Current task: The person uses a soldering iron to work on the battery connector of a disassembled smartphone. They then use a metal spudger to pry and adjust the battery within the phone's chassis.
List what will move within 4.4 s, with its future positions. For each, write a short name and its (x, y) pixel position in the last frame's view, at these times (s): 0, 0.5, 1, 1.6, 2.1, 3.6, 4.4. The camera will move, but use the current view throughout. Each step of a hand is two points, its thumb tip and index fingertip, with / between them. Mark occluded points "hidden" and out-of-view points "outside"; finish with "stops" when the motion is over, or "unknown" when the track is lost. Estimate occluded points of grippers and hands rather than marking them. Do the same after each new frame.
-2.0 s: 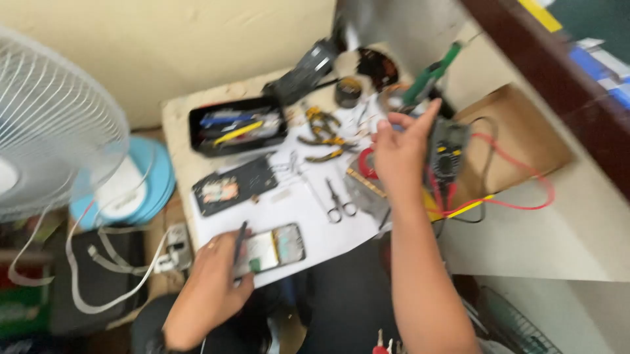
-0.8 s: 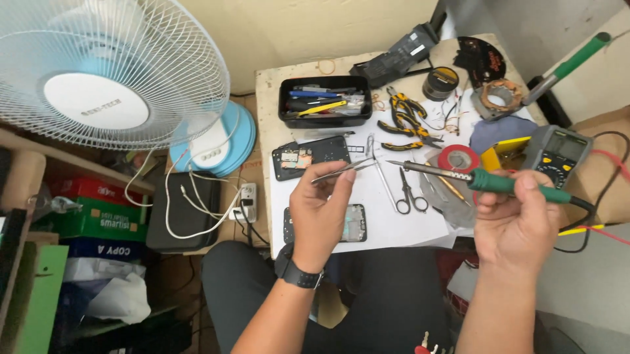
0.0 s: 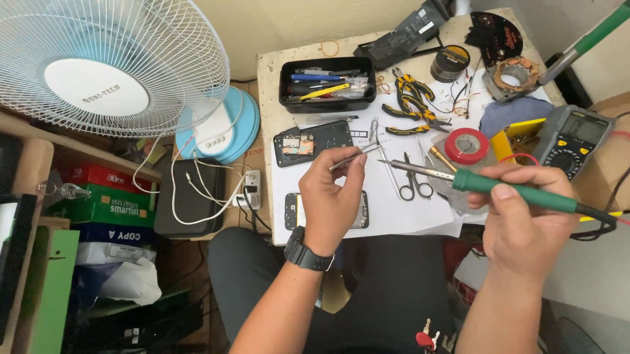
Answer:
green-handled soldering iron: (471, 182) (468, 182) (460, 185) (497, 174) (489, 175) (490, 179) (468, 191)
right hand: (500, 188)/(508, 180) (497, 197)/(511, 185) (483, 204)/(495, 189) (536, 172)/(531, 176) (529, 171)/(523, 178) (533, 182)/(529, 179) (500, 207)/(506, 192)

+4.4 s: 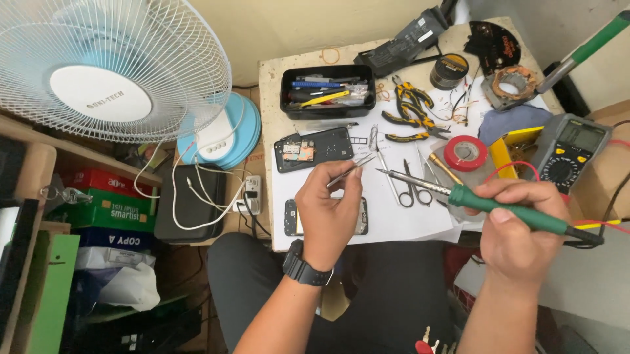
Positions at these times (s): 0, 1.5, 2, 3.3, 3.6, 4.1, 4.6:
green-handled soldering iron: (467, 198) (432, 192) (419, 200) stops
metal tweezers: (350, 171) (316, 190) (322, 193) stops
left hand: (356, 172)/(353, 168) (321, 194)/(323, 189) (324, 195)/(327, 198) stops
right hand: (498, 214)/(504, 199) (441, 193)/(458, 182) (433, 188)/(445, 194) stops

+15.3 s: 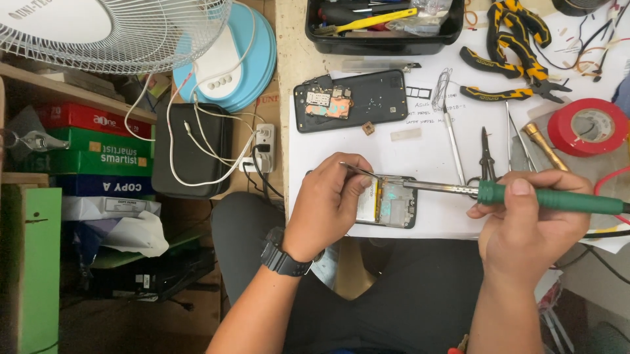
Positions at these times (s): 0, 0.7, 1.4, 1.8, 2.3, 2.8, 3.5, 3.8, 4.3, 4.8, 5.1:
green-handled soldering iron: (493, 194) (494, 192) (494, 191) (499, 192) (494, 192) (495, 194) (495, 196) (496, 194) (505, 179) (493, 176) (482, 174)
metal tweezers: (360, 171) (357, 168) (360, 169) (359, 169) (360, 169) (341, 147) (360, 191) (367, 189) (355, 178) (332, 135) (352, 139)
opened smartphone chassis with battery: (366, 202) (366, 202) (366, 202) (366, 202) (366, 202) (366, 202) (376, 206) (382, 206) (384, 197) (375, 204) (375, 204)
left hand: (362, 176)/(363, 177) (361, 176)/(359, 176) (361, 177)/(353, 185) (359, 176)/(351, 185) (361, 176)/(354, 183) (343, 160)/(330, 182) (379, 230)/(352, 213) (396, 227)/(361, 212) (405, 215)/(358, 203) (337, 139)/(346, 141) (357, 147)/(359, 152)
right hand: (521, 181)/(537, 181) (519, 180)/(534, 181) (521, 180)/(535, 181) (527, 179)/(536, 181) (520, 180)/(534, 182) (522, 179)/(536, 181) (520, 183)/(531, 184) (521, 184)/(534, 184) (530, 178)/(547, 171) (521, 169)/(550, 151) (509, 166)/(539, 149)

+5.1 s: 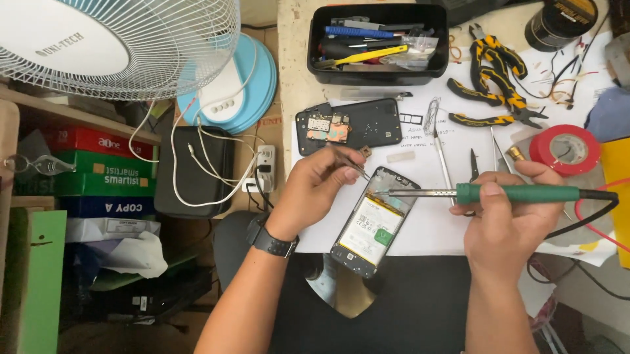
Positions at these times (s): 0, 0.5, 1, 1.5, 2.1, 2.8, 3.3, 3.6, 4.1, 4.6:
left hand: (354, 169)/(356, 174) (355, 170)/(345, 180) (359, 174)/(367, 171) (360, 174)/(367, 174) (360, 175)/(365, 178) stops
right hand: (494, 186)/(520, 170) (489, 185)/(518, 170) (491, 180)/(520, 161) (491, 178)/(519, 160) (486, 177)/(516, 160) stops

